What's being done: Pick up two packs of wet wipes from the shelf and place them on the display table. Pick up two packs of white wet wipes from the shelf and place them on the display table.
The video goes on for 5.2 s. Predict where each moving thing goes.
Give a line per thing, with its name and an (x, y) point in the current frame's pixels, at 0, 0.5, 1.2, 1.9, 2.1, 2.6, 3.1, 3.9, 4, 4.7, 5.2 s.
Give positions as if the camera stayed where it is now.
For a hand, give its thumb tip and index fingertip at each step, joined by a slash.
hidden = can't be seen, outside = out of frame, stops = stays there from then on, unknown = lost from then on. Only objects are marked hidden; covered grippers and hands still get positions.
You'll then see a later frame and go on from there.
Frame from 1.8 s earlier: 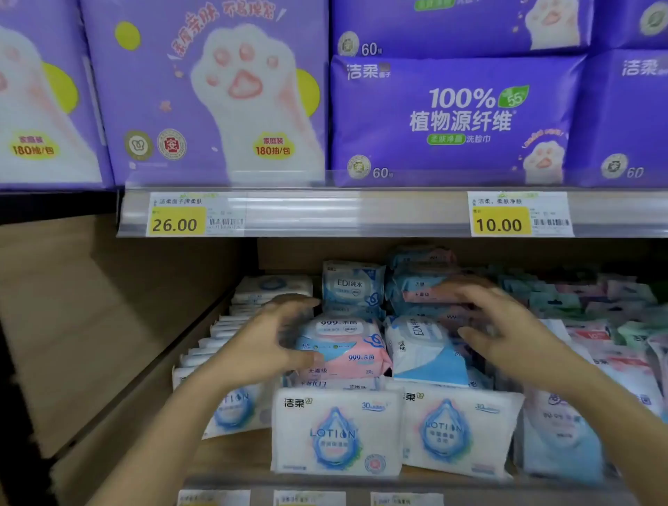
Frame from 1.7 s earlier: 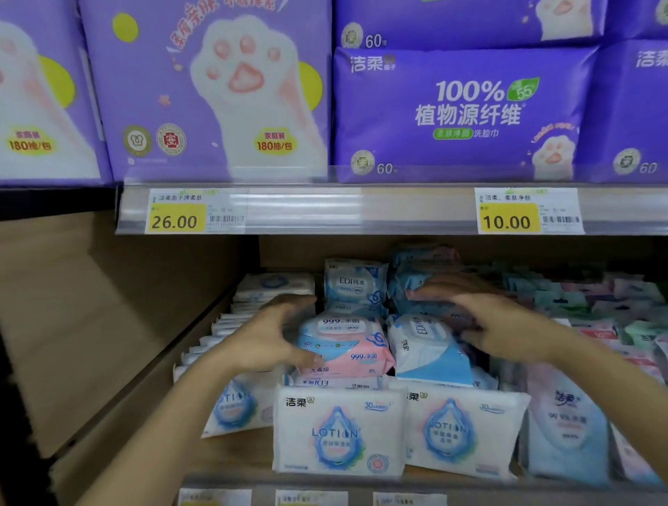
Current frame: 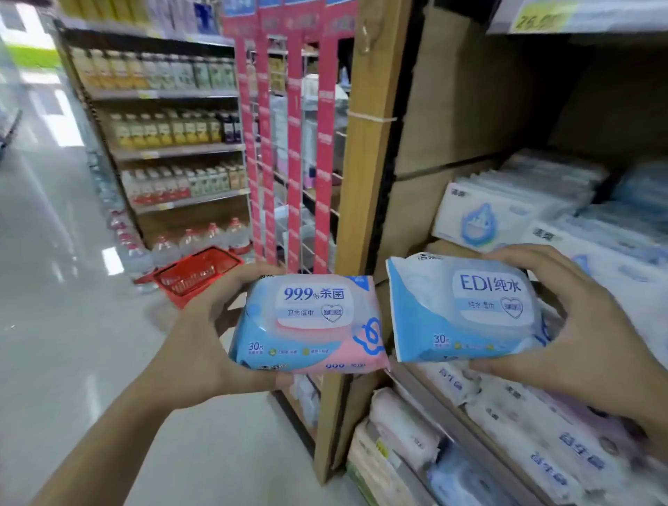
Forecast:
blue EDI wipes pack with lid: (467, 309) outside hidden hidden outside outside outside outside stops
right hand: (484, 374)/(471, 274) outside unknown

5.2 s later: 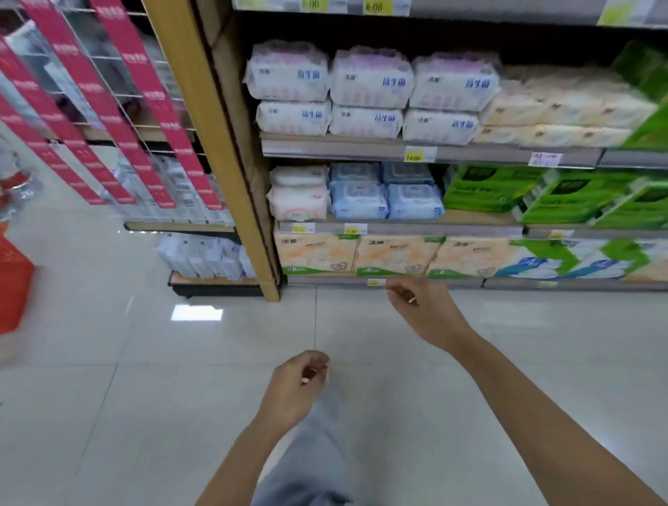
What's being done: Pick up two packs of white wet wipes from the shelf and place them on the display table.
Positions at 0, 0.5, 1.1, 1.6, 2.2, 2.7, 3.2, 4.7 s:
white Lotion wipes pack: hidden outside outside outside outside (168, 185) outside outside
white Lotion wipes pack: hidden outside outside outside outside (252, 87) outside outside
left hand: (322, 370)/(332, 360) (352, 60)/(360, 41) outside outside outside (142, 240)/(112, 231) unknown
right hand: (391, 294)/(383, 290) (414, 125)/(406, 122) outside outside outside (252, 71)/(239, 58) outside unknown

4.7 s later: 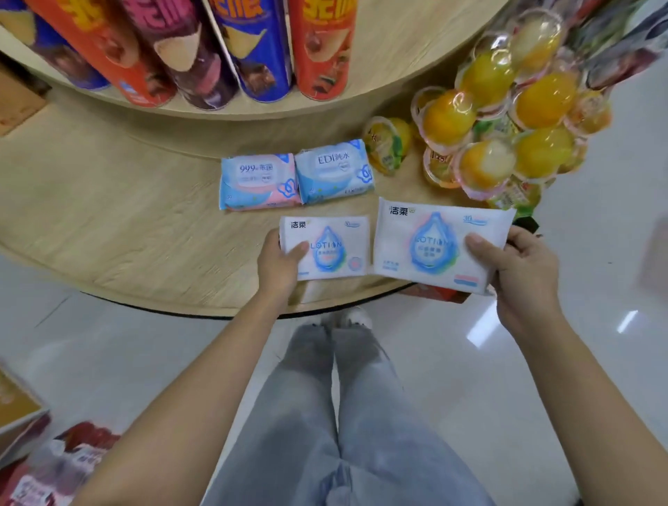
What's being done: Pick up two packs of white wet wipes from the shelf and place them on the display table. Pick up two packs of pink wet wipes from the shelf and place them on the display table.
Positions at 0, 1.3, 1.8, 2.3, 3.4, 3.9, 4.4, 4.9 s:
white Lotion wipes pack: (438, 245) (341, 224) (350, 227) stops
left hand: (309, 245)/(296, 239) (317, 238)/(309, 225) (331, 261)/(336, 251) (536, 504)/(545, 505) outside unknown
right hand: (469, 237)/(477, 226) (364, 214)/(374, 210) (418, 267)/(414, 255) outside outside unknown

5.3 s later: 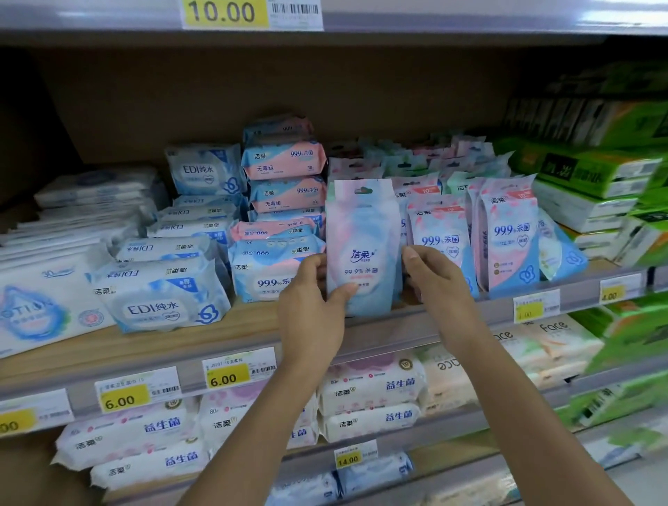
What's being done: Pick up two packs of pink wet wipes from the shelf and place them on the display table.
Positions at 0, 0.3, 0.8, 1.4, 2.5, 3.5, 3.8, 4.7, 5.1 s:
pastel pink wipes pouch: (361, 255) (302, 251) (273, 268) (108, 426) hidden hidden hidden hidden hidden
pastel pink wipes pouch: hidden (370, 245) (364, 252) (207, 422) hidden hidden hidden hidden hidden
left hand: (354, 280)/(329, 257) (298, 275)/(278, 258) (260, 291)/(241, 271) (56, 502)/(38, 469) unknown
right hand: (402, 251)/(393, 253) (385, 267)/(396, 256) (367, 284)/(387, 255) (240, 445)/(247, 391) unknown

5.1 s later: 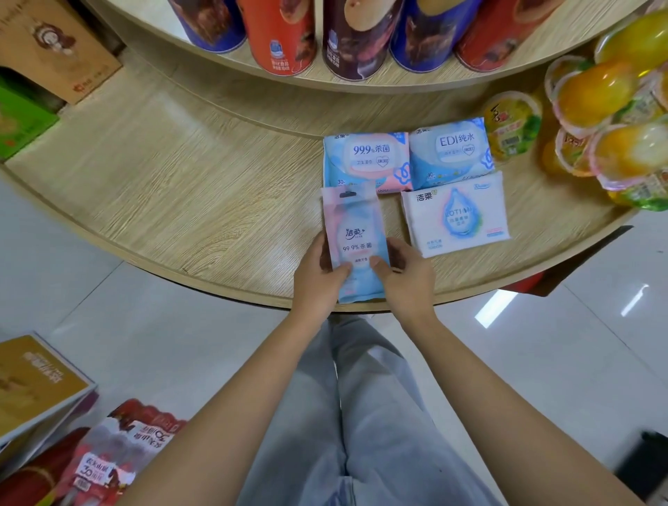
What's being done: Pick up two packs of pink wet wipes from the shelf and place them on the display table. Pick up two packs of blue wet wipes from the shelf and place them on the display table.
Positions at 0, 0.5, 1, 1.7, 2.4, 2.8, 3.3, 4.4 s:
pastel pink wipes pouch: (356, 243) (371, 244) stops
left hand: (350, 267)/(345, 235) (348, 272)/(348, 246) (456, 356)/(469, 357) outside outside outside unknown
right hand: (374, 259)/(378, 243) (388, 259)/(395, 252) (472, 430)/(465, 415) outside outside outside unknown

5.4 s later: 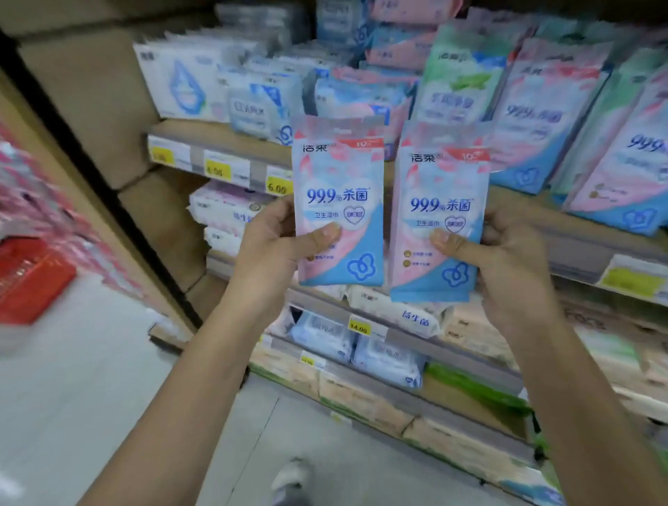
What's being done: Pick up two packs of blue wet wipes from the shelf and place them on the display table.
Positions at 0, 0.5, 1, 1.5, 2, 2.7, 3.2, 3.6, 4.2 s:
blue and pink 99.9% wipes pouch: (339, 201) outside hidden hidden hidden hidden hidden hidden hidden
blue and pink 99.9% wipes pouch: (439, 212) outside hidden hidden hidden hidden hidden hidden hidden
left hand: (322, 244)/(320, 215) outside unknown
right hand: (423, 243)/(430, 213) outside unknown

